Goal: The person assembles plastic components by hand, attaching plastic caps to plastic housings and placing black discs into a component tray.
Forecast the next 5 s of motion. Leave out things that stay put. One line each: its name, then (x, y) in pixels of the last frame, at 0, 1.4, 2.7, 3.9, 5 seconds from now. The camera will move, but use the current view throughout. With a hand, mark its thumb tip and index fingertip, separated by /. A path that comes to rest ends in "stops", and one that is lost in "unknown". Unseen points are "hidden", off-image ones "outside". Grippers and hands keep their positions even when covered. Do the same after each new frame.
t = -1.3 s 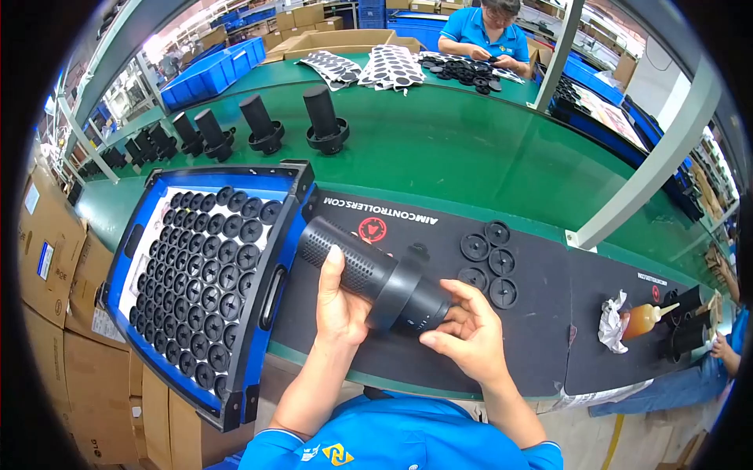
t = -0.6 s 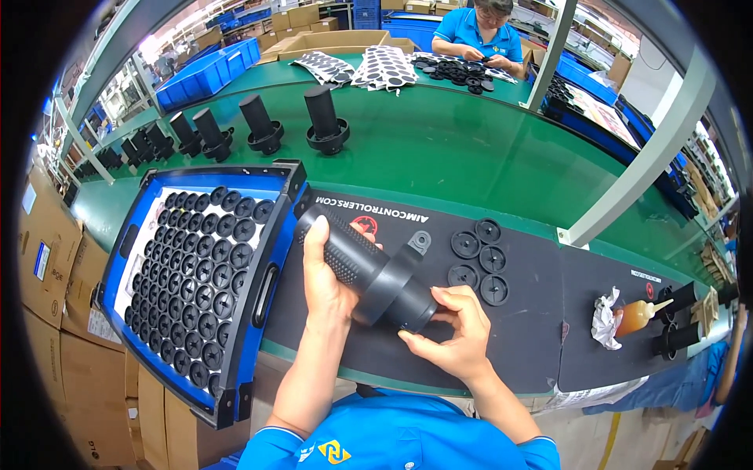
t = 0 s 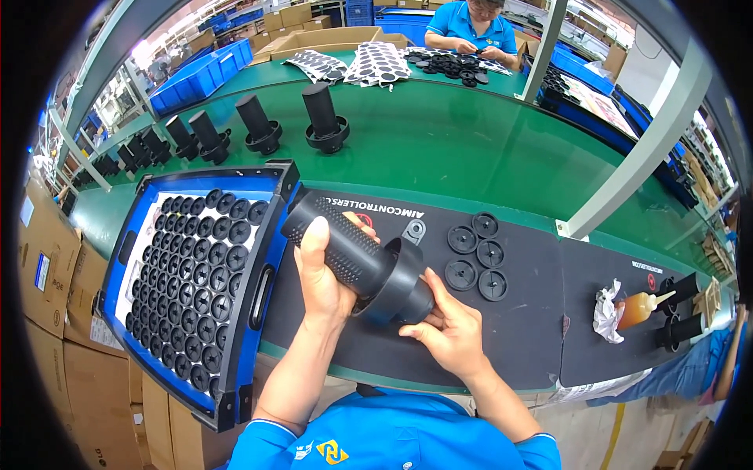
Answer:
black perforated plastic housing: (360, 261) (369, 272) (352, 249) (396, 315) (362, 263)
round black plastic cap: (460, 275) (460, 275) (460, 275) (444, 267) (436, 298)
left hand: (320, 224)/(346, 218) (308, 245)/(334, 221) (298, 214)/(327, 214) (400, 303)/(423, 270) (310, 235)/(332, 228)
right hand: (400, 336)/(422, 274) (410, 337)/(426, 282) (540, 303)/(560, 276) (445, 293)/(441, 242) (429, 330)/(443, 274)

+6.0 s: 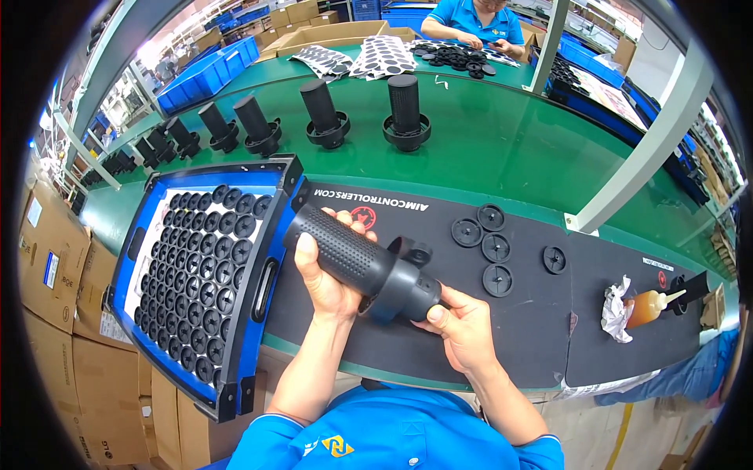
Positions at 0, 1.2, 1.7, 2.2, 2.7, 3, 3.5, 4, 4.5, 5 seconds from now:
black perforated plastic housing: (365, 264) (540, 119) (563, 131) stops
black perforated plastic housing: (405, 115) (405, 115) (405, 115) (405, 115) (454, 107) (454, 151) (418, 204) (387, 224) (384, 234) (384, 235)
round black plastic cap: (554, 260) (559, 259) (577, 245) (550, 229) (565, 229) (548, 224) (502, 245) (484, 262) (458, 275) (458, 276)
left hand: (302, 237)/(326, 214) (528, 115)/(508, 100) (531, 160)/(518, 152) (517, 231)/(522, 253) (444, 95)/(422, 90) (390, 122)/(411, 132) (346, 171)/(374, 168) (320, 182)/(345, 185) (299, 200)/(339, 180) (297, 204)/(340, 180)
right hand: (422, 318)/(419, 283) (532, 284)/(552, 251) (547, 274)/(573, 234) (531, 258)/(542, 222) (559, 245)/(552, 225) (549, 241)/(528, 220) (508, 258)/(496, 228) (475, 285)/(485, 237) (438, 303)/(451, 257) (436, 301)/(447, 260)

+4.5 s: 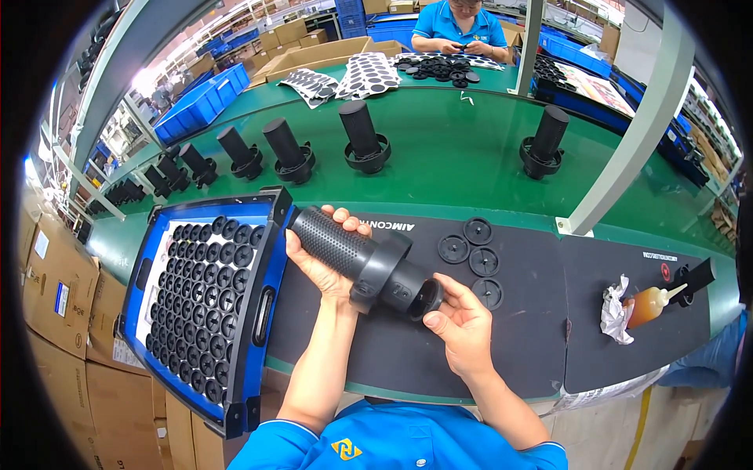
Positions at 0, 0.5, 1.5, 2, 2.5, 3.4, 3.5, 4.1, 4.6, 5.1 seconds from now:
black perforated plastic housing: (362, 261) (362, 262) (350, 257) (401, 251) (409, 254) (376, 251) (351, 241) (336, 266) (372, 282) (369, 287)
left hand: (285, 232)/(321, 210) (283, 237)/(321, 211) (359, 259)/(328, 220) (328, 210)/(360, 197) (338, 220)/(370, 202) (344, 249)/(340, 206) (333, 239)/(314, 196) (310, 264)/(314, 233) (301, 259)/(332, 228) (301, 265)/(332, 231)
right hand: (421, 322)/(434, 276) (421, 320)/(431, 278) (502, 305)/(502, 261) (447, 327)/(463, 271) (448, 319)/(463, 268) (452, 324)/(470, 264) (487, 302)/(502, 259) (475, 319)/(487, 277) (419, 345)/(432, 287) (416, 350)/(427, 292)

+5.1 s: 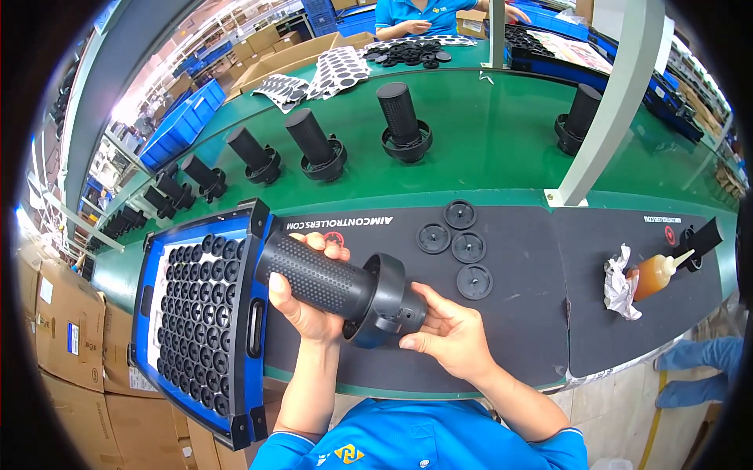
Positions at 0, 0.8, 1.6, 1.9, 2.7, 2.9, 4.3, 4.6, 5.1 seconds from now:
black perforated plastic housing: (341, 289) (517, 97) (592, 110) stops
black perforated plastic housing: (402, 122) (402, 122) (402, 122) (402, 122) (443, 115) (424, 156) (386, 185) (396, 177) (393, 169)
round black plastic cap: (459, 215) (459, 215) (461, 211) (471, 186) (510, 195) (506, 193) (458, 223) (463, 224) hidden
left hand: (269, 275)/(297, 237) (518, 95)/(495, 73) (428, 182)/(427, 184) (451, 181)/(459, 201) (410, 92)/(407, 97) (369, 127)/(397, 130) (307, 170)/(339, 150) (310, 168)/(344, 146) (359, 167)/(348, 145)
right hand: (402, 347)/(409, 285) (509, 269)/(517, 246) (476, 231)/(459, 191) (476, 210)/(476, 167) (518, 205)/(509, 185) (519, 205)/(501, 180) (461, 242)/(462, 204) (459, 243)/(461, 206) (457, 239)/(450, 221)

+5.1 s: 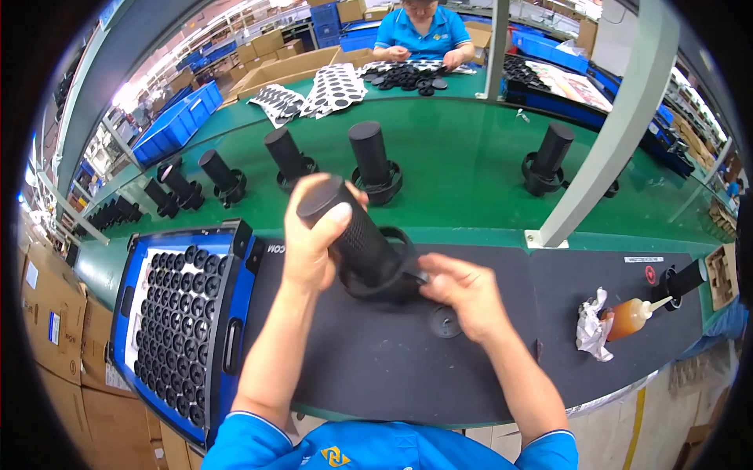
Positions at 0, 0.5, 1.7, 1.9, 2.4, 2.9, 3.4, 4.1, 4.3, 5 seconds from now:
black perforated plastic housing: (360, 241) (366, 206) (520, 151) stops
black perforated plastic housing: (373, 163) (373, 163) (373, 163) (373, 163) (412, 188) (425, 215) (418, 221) (399, 219) (316, 195) (433, 150)
round black plastic cap: (442, 286) (442, 286) (471, 263) (481, 253) (476, 255) (467, 258) (455, 265) hidden hidden hidden
left hand: (336, 210)/(328, 182) (353, 192)/(329, 169) (447, 237)/(446, 260) (391, 154)/(363, 145) (346, 156)/(364, 159) (353, 174)/(376, 175) (336, 178)/(361, 181) (346, 168)/(353, 160) (293, 190)/(265, 165) (428, 141)/(402, 126)
right hand: (430, 281)/(426, 260) (478, 294)/(470, 250) (465, 289)/(478, 233) (469, 280)/(488, 229) (468, 281)/(484, 231) (456, 288)/(478, 234) (440, 292)/(462, 241) (444, 289)/(459, 241) (476, 266)/(490, 223) (415, 289)/(413, 242)

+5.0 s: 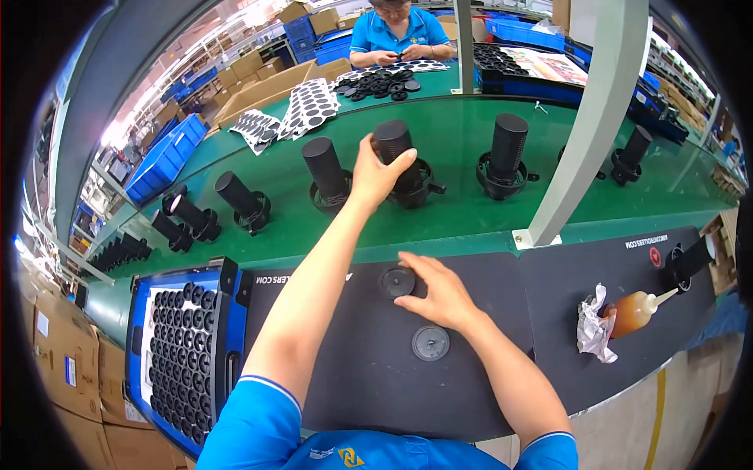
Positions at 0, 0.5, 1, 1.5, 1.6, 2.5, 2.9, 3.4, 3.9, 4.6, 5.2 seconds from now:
black perforated plastic housing: (404, 164) (425, 163) stops
black perforated plastic housing: (328, 176) (328, 176) (328, 176) (349, 173) (349, 173) (355, 243) (349, 253) (347, 256) (334, 264) (372, 168) (383, 170)
round black plastic cap: (398, 282) (430, 256) (446, 252) (435, 259) (435, 263) (416, 269) (404, 278) (412, 282) hidden hidden hidden
round black plastic cap: (431, 343) (431, 343) (431, 343) (431, 343) (431, 343) (431, 343) (431, 343) (431, 343) (431, 343) (431, 343) (432, 295)
left hand: (401, 154)/(374, 142) (407, 246)/(415, 266) (430, 267)/(442, 278) (353, 150)/(324, 146) (346, 148)/(325, 147) (299, 212)/(319, 213) (280, 220)/(307, 213) (281, 226)/(307, 212) (309, 227)/(306, 206) (379, 152)/(357, 142) (420, 287)/(423, 309)
right hand: (403, 306)/(396, 260) (433, 279)/(441, 231) (441, 265)/(450, 228) (446, 257)/(443, 235) (443, 265)/(441, 240) (418, 285)/(420, 249) (408, 290)/(409, 258) (408, 287)/(406, 264) (417, 274)/(410, 262) (443, 344)/(423, 306) (436, 316)/(423, 276)

